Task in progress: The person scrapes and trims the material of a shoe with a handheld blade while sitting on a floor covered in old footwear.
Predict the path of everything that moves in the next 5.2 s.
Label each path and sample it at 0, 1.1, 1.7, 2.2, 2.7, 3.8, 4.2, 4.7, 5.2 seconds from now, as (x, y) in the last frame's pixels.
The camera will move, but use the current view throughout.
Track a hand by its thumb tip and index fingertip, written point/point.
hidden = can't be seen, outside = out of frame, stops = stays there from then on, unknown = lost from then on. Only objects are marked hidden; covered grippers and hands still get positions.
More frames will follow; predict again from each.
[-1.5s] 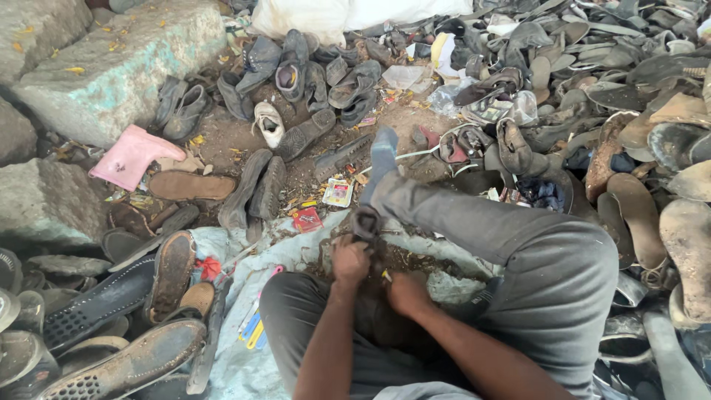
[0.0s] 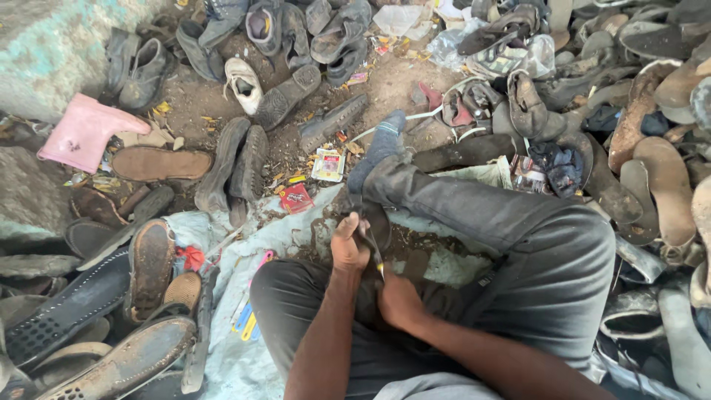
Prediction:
knife with yellow band: (379, 264) hidden hidden (391, 231) (391, 242) (381, 244) (379, 233) (389, 229) (379, 245)
small dark grey shoe: (364, 224) (333, 221) (320, 231) (287, 253) (336, 218) hidden hidden hidden hidden
dark brown shoe sole: hidden (364, 221) (364, 221) (364, 221) (364, 221) (364, 221) (357, 216) (324, 238) hidden
left hand: (353, 215)/(356, 222) (349, 223)/(345, 234) (344, 231)/(341, 247) (326, 239)/(319, 249) (358, 226)/(340, 216) (630, 238)/(632, 152) (349, 232)/(353, 236) (309, 265)/(314, 260) (216, 205)/(198, 202)
right hand: (381, 283)/(386, 270) (388, 244)/(380, 236) (383, 253)/(388, 254) (408, 256)/(402, 234) (400, 250)/(397, 240) (394, 250)/(401, 266) (391, 248)/(388, 233) (402, 246)/(398, 230) (396, 262)/(394, 246)

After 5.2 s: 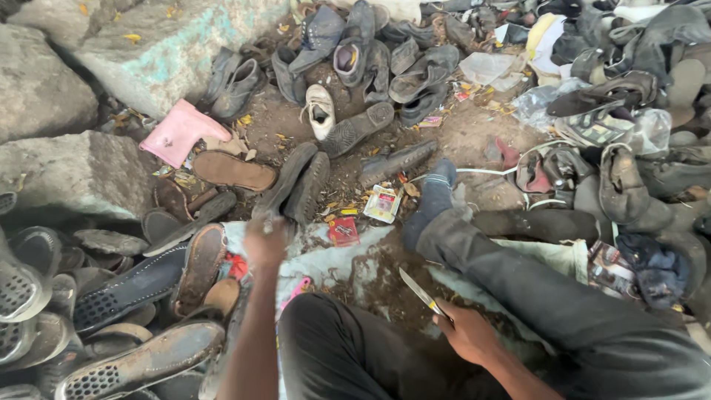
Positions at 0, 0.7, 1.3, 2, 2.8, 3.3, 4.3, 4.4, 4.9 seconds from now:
knife with yellow band: (423, 296) (429, 284) (449, 267) (438, 284) (419, 280) (417, 281) (416, 282) (414, 279) (410, 279)
dusty black shoe: (282, 187) (307, 208) (373, 234) (399, 230) (400, 245) stops
left hand: (275, 220)/(260, 213) (287, 230)/(281, 236) (369, 264)/(361, 259) (400, 255)/(396, 247) (395, 273)/(395, 271) (392, 269)/(392, 268) (393, 266)/(394, 259) stops
right hand: (437, 319)/(438, 300) (438, 308)/(440, 293) (454, 291)/(460, 276) (448, 312)/(453, 291) (436, 318)/(434, 284) (432, 325)/(432, 286) (425, 310)/(426, 286) (422, 302)/(422, 283) (410, 293)/(408, 296)

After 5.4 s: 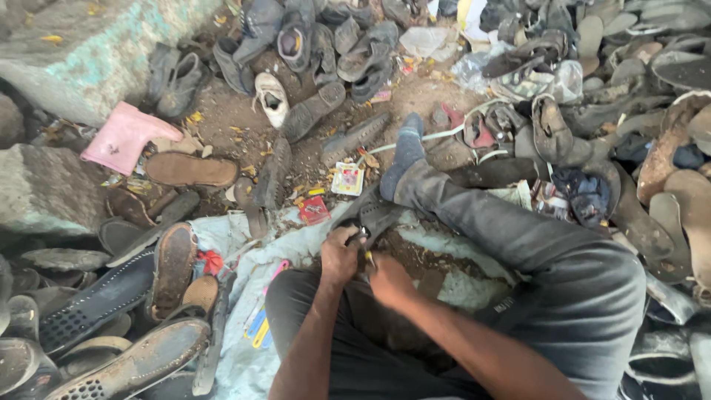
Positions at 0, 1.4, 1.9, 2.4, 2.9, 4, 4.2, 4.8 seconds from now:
knife with yellow band: (368, 254) (418, 256) (407, 266) (410, 273) (407, 269) (397, 265) (404, 264) (412, 249)
dusty black shoe: (364, 219) (379, 207) (376, 215) (377, 214) (381, 214) (385, 213) (391, 210) (359, 240)
left hand: (364, 240)/(358, 231) (400, 235)/(393, 226) (395, 240)/(388, 230) (400, 237)/(399, 233) (398, 233)/(396, 229) (381, 252)/(393, 238) (390, 244)/(393, 238) (396, 230)/(389, 223)
right hand: (369, 268)/(371, 265) (418, 266)/(420, 261) (410, 277)/(411, 275) (412, 287)/(412, 283) (408, 286)/(409, 279) (395, 277)/(398, 272) (402, 278)/(403, 276) (412, 259)/(415, 256)

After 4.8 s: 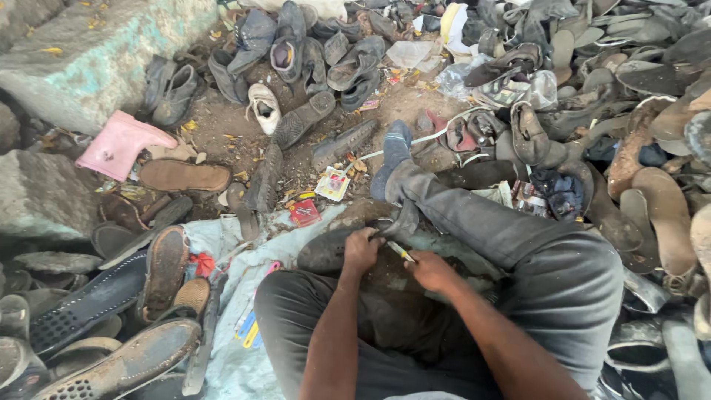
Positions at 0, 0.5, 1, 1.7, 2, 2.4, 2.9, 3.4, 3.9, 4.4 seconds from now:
knife with yellow band: (402, 253) (397, 260) (388, 263) (378, 256) (370, 254) (368, 261) (382, 276) (399, 252) (398, 258) (386, 245)
dusty black shoe: (350, 244) (348, 245) (349, 245) (349, 236) (345, 231) (340, 230) (345, 234) (359, 214) (360, 226) (361, 227)
left hand: (386, 235)/(379, 228) (380, 233)/(376, 230) (371, 227)/(368, 226) (360, 219)/(358, 218) (353, 222)/(349, 220) (338, 220)/(338, 225) (367, 250)/(345, 243) (379, 217)/(369, 229) (375, 223)/(369, 246) (374, 228)/(369, 249)
right hand: (403, 263)/(405, 260) (402, 274)/(401, 263) (387, 273)/(389, 270) (383, 269)/(381, 263) (375, 270)/(377, 262) (373, 282)/(375, 276) (385, 291)/(387, 285) (398, 261)/(400, 255) (400, 266)/(402, 252) (389, 255)/(390, 246)

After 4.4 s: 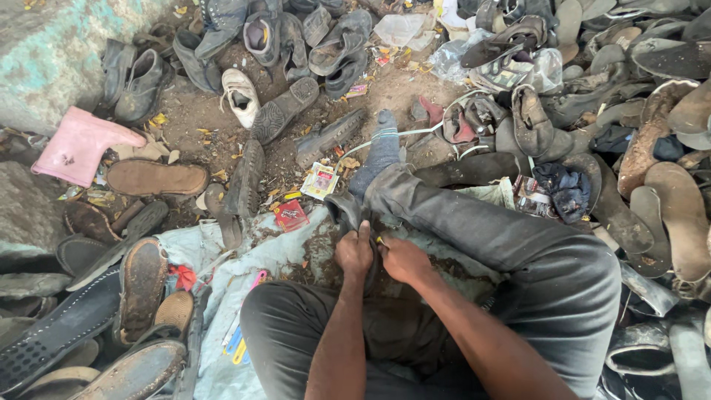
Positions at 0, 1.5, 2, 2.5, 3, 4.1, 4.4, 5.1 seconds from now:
knife with yellow band: (379, 240) (378, 279) (377, 297) (406, 265) (410, 286) (384, 266) (382, 275) (358, 215)
dusty black shoe: (352, 220) (347, 235) (350, 222) (357, 208) (363, 219) (356, 228) (350, 227) (345, 242)
left hand: (366, 221)/(361, 242) (336, 218)/(341, 236) (374, 242)/(356, 246) (390, 226)/(377, 242) (391, 229)/(383, 250) (356, 239)/(358, 243) (352, 236)/(332, 212) (344, 216)/(334, 221)
right hand: (382, 250)/(384, 240) (383, 292)/(385, 293) (383, 312)/(383, 305) (404, 274)/(405, 269) (412, 300)/(412, 291) (384, 283)/(387, 272) (388, 296)/(393, 274) (366, 226)/(362, 209)

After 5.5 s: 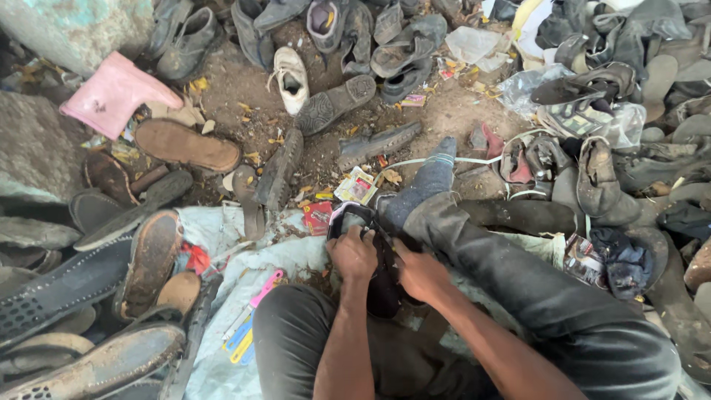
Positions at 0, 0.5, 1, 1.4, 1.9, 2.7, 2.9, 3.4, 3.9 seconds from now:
knife with yellow band: (390, 242) (395, 268) (402, 284) (408, 291) (431, 301) (414, 284) (405, 281) (397, 271) (405, 259)
dusty black shoe: (367, 258) (361, 260) (357, 263) (358, 274) (299, 276) (329, 234) (322, 237) hidden hidden
black stitched shoe sole: (407, 272) (407, 272) (407, 272) (407, 272) (407, 272) (407, 272) (407, 272) (407, 272) (388, 238)
left hand: (371, 232)/(361, 233) (361, 232)/(352, 235) (362, 238)/(351, 240) (362, 250)/(352, 254) (299, 247)/(284, 251) (371, 244)/(353, 237) (323, 234)/(311, 234) outside (379, 257)/(376, 260)
right hand: (398, 260)/(395, 238) (401, 282)/(395, 264) (418, 302)/(403, 279) (431, 315)/(414, 286) (436, 321)/(438, 313) (419, 295)/(418, 288) (415, 296)/(414, 284) (410, 287)/(407, 291) (413, 283)/(417, 274)

